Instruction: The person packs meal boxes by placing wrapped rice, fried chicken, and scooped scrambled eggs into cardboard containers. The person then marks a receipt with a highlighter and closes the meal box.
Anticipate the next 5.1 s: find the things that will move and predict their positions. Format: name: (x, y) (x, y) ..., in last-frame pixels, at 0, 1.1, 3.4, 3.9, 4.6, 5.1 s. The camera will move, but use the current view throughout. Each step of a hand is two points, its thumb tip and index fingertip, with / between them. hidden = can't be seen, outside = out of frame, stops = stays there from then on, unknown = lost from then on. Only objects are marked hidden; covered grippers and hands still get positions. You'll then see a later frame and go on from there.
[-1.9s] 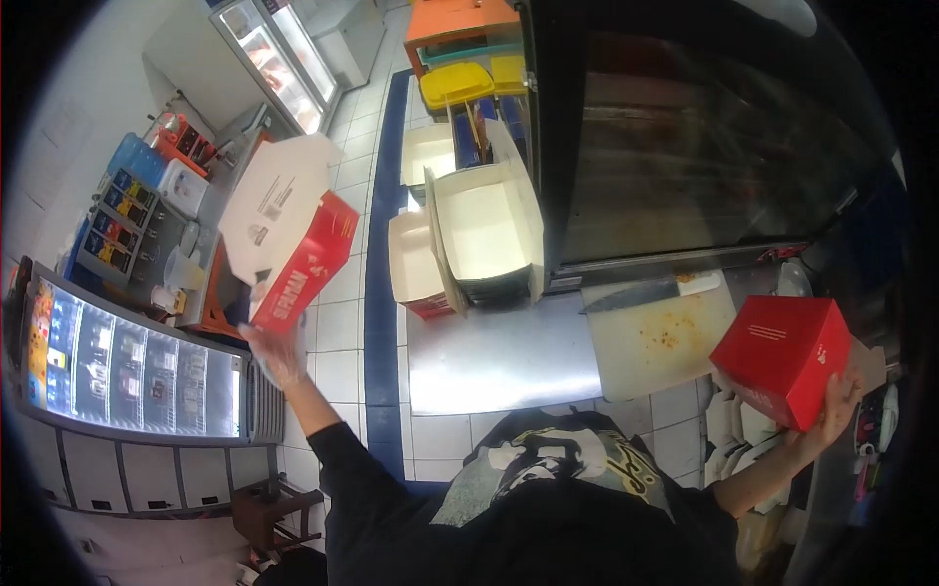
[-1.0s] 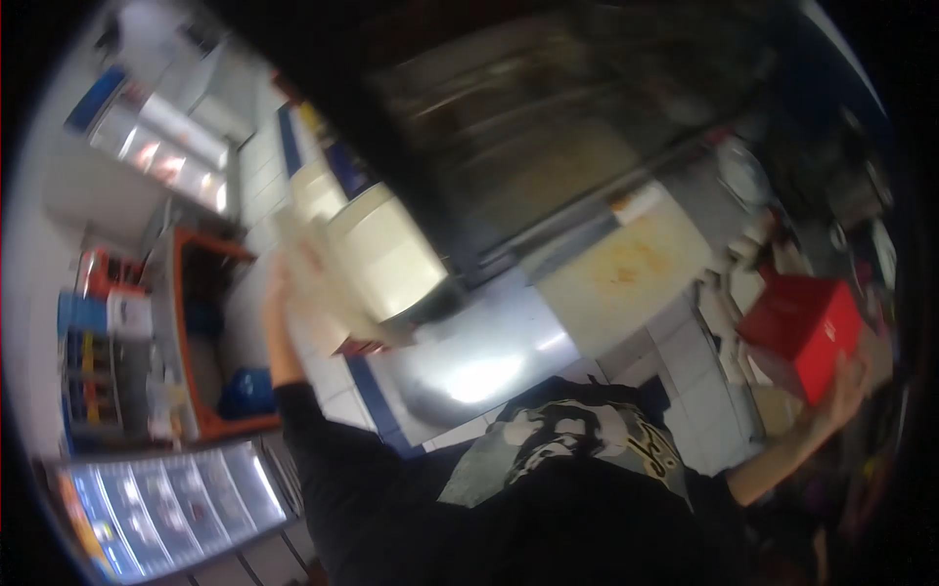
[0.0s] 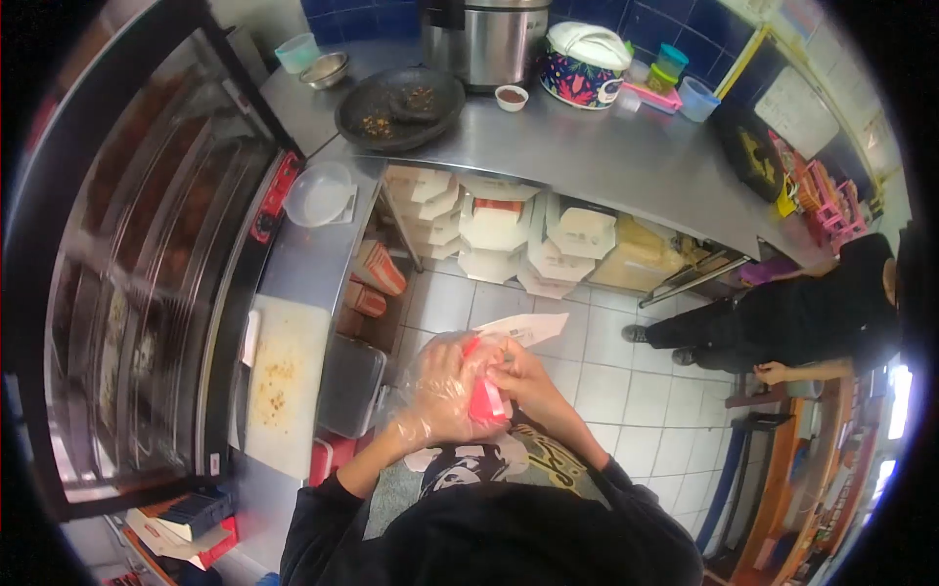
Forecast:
red cardboard meal box: (484, 381) (525, 135) (517, 133) stops
red cardboard meal box: (516, 334) (632, 110) (595, 147) stops
rice ball in printed wrapper: hidden hidden outside (500, 96) (509, 136) (509, 136)
grey cooler lid: (352, 385) hidden hidden hidden hidden (357, 345)
left hand: (502, 420)/(491, 347) (507, 140)/(500, 113) outside (512, 94)/(492, 85) (493, 109)/(486, 102) (372, 316)/(367, 308)
right hand: (486, 369)/(486, 353) (610, 91)/(614, 87) outside outside (581, 41)/(584, 32) (511, 244)/(506, 232)

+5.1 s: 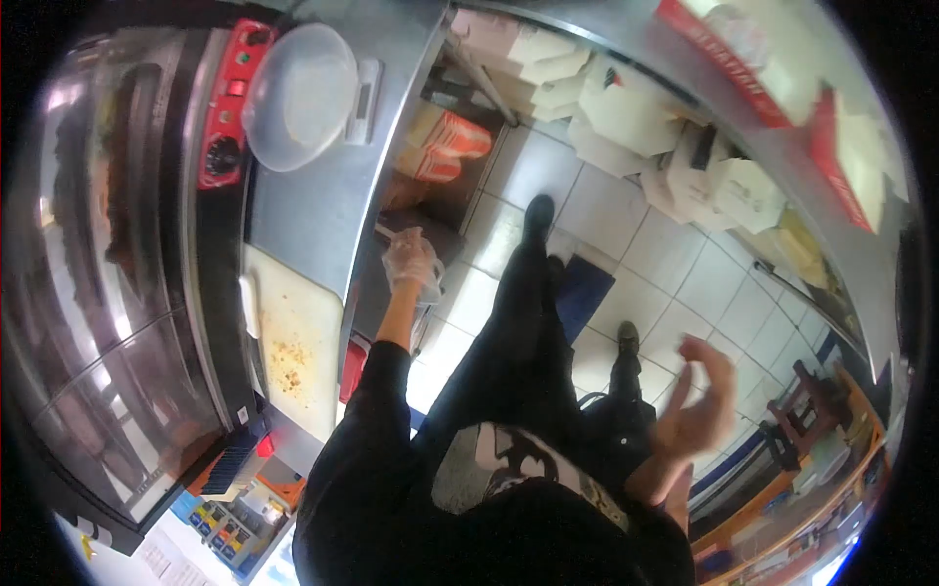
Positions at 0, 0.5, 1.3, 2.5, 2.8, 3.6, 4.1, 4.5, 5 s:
grey cooler lid: (399, 286) (360, 283) (307, 343) (331, 371) (348, 390) hidden hidden hidden hidden
rice ball in white wrapper: hidden hidden hidden (428, 257) (559, 352) (830, 137) (866, 152) stops
sliding glass warmer door: (117, 161) (117, 161) (117, 161) (117, 161) (117, 161) (77, 158) (72, 338) (43, 381) (43, 381)
metal tray of fried chicken: hidden hidden hidden hidden hidden hidden hidden (56, 192) (38, 221)
left hand: (426, 239)/(419, 226) (397, 252)/(384, 262) (421, 284)/(416, 275) (419, 276)/(411, 276) (543, 391)/(533, 332) unknown
right hand: (684, 365)/(691, 352) (419, 320)/(430, 289) (602, 469)/(601, 463) (513, 421)/(509, 409) (593, 402)/(590, 341) (839, 113)/(839, 120) unknown

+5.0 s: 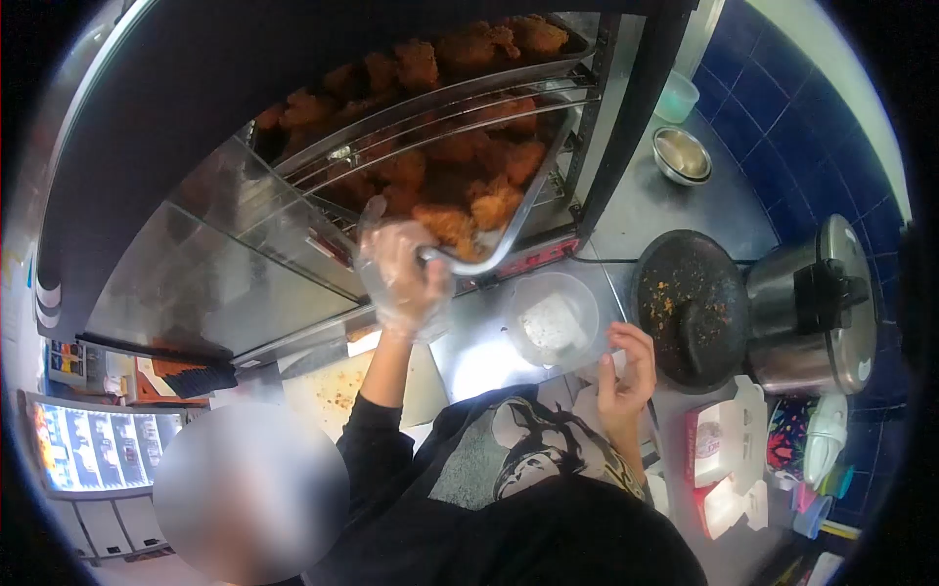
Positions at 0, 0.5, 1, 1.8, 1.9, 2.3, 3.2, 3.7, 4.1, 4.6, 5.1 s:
sliding glass warmer door: (271, 242) (271, 242) (271, 242) (271, 242) (271, 242) (271, 242) (271, 242) (260, 226) (229, 250) (234, 242) (234, 242)
metal tray of fried chicken: (448, 183) (454, 192) (454, 192) (454, 192) (454, 192) (454, 192) (454, 192) (452, 192) (438, 194) (454, 273) (509, 366)
fried chicken wing: (443, 223) (433, 234) (368, 216) (408, 320) (384, 333) (356, 346) (318, 327) (378, 241) (302, 299) (305, 317) (369, 393)
left hand: (451, 252)/(426, 232) (424, 259)/(436, 217) (390, 244)/(394, 176) (418, 341)/(409, 283) (395, 354)/(385, 293) (355, 370)/(362, 316) (346, 346)/(330, 304) (400, 248)/(380, 214) (331, 304)/(309, 265) (295, 318)/(312, 295) (374, 403)/(384, 359)
right hand: (608, 353)/(615, 337) (564, 347)/(566, 328) (594, 354)/(603, 336) (624, 408)/(635, 392) (625, 411)/(635, 395) (610, 408)/(619, 392) (551, 361)/(557, 335) (508, 238)/(516, 232) (529, 193)/(523, 198) (529, 360)/(531, 345) (596, 481)/(600, 466)

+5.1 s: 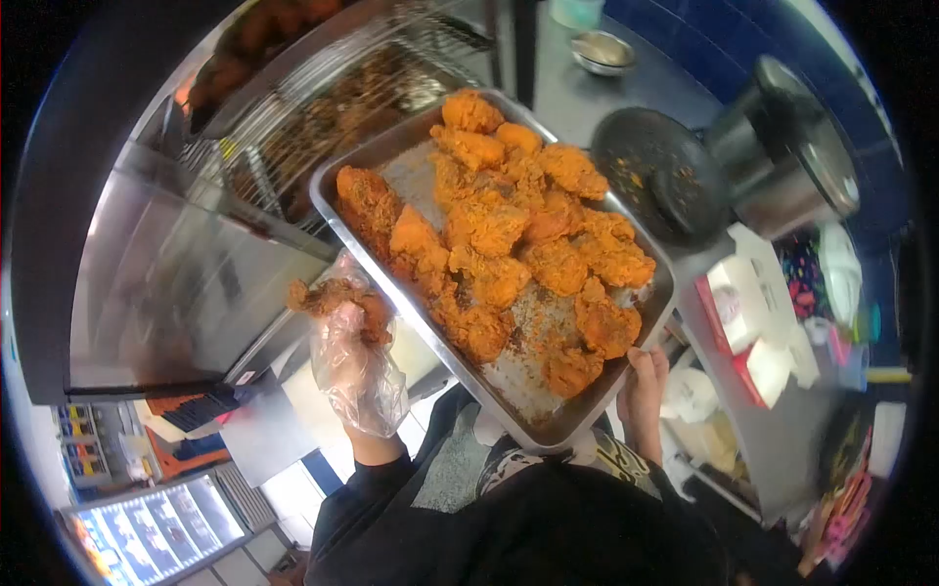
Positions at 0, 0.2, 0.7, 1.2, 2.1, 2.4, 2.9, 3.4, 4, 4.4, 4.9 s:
metal tray of fried chicken: (491, 261) (534, 286) (499, 260) (522, 251) (552, 191) stops
fried chicken wing: (343, 305) (386, 303) (385, 271) (441, 204) (427, 260) (434, 248) (414, 201) (416, 229) (541, 238) (431, 240) (184, 218)
left hand: (348, 306)/(352, 269) (421, 321)/(410, 289) (366, 281)/(379, 265) (416, 210)/(431, 206) (374, 294)/(410, 271) (395, 276)/(421, 253) (388, 206)/(415, 194) (415, 249)/(412, 225) (495, 273)/(507, 259) (366, 279)/(360, 215) (130, 223)/(147, 203)
right hand: (629, 352)/(627, 335) (638, 379)/(634, 367) (590, 371)/(592, 350) (551, 384)/(562, 367) (593, 364)/(603, 358) (613, 349)/(623, 340) (616, 324)/(622, 317) (608, 321)/(613, 311) (612, 336)/(616, 326) (621, 307)/(624, 295) (561, 296)/(568, 285)

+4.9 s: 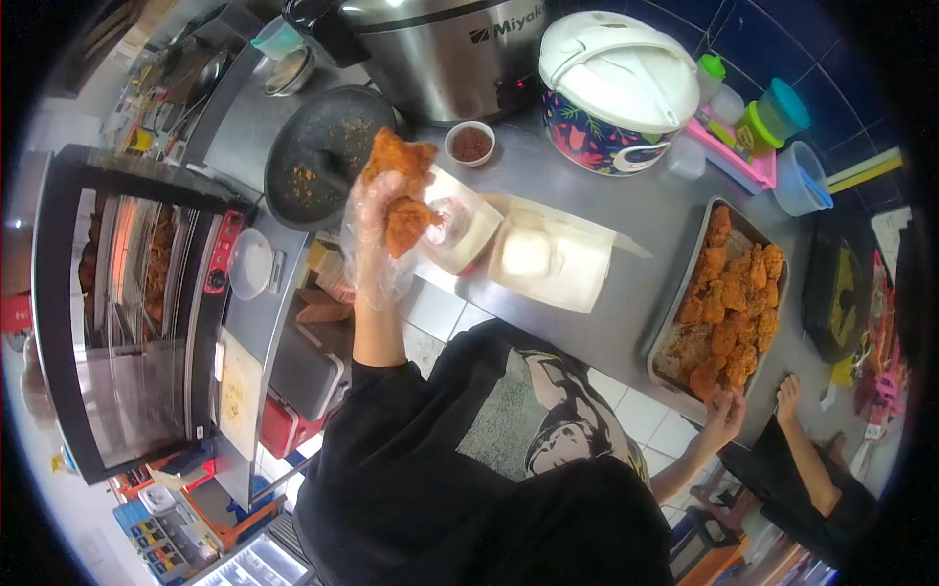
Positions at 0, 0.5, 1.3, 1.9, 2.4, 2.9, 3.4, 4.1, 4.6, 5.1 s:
fried chicken wing: (399, 183) (344, 132) (352, 127) stops
fried chicken piece: (690, 309) (690, 309) (711, 313) (715, 278) (305, 150) (358, 155) stops
fried chicken drumstick: (710, 265) (710, 265) (710, 265) (710, 265) (710, 265) (710, 265) (721, 275) (751, 293) (758, 303) (760, 313)
left hand: (390, 173)/(408, 152) (369, 113)/(340, 100) (719, 329)/(733, 306) (729, 275)/(725, 241) (316, 128)/(306, 126) (739, 229)/(753, 223) (709, 269)/(719, 261) (740, 293)/(735, 272) (750, 299)/(745, 281) (754, 315)/(755, 294)
right hand: (731, 396)/(733, 389) (710, 413)/(713, 408) (735, 418)/(735, 413) (744, 403)/(744, 398) (741, 388)/(740, 382) (737, 396)/(736, 391) (734, 430)/(733, 425) (745, 414)/(743, 409) stops

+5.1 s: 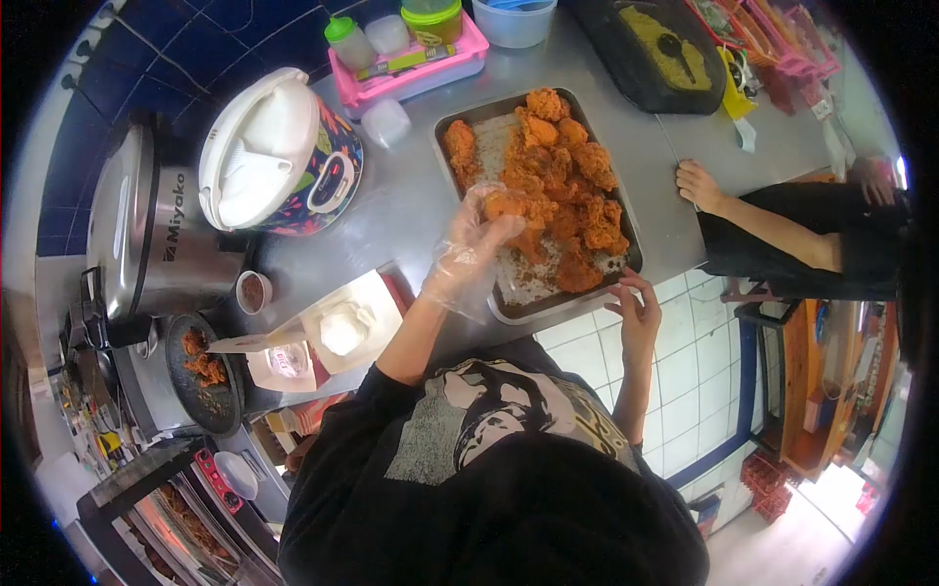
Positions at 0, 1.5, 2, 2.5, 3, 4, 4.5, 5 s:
fried chicken drumstick: (516, 209) (489, 251) (307, 384) (269, 428) (292, 385) (382, 312) stops
left hand: (512, 218)/(503, 188) (481, 284)/(468, 229) (280, 418)/(278, 370) (255, 444)/(251, 425) (283, 395)/(274, 383) (271, 381)/(265, 372) (200, 351)/(197, 342) (230, 385)/(227, 375)
right hand: (624, 286)/(621, 280) (608, 275)/(605, 267) (542, 240)/(537, 231) (466, 249)/(461, 242) (480, 249)/(476, 244) (490, 247)/(486, 239) (492, 261)/(490, 255) (470, 256)/(471, 252)

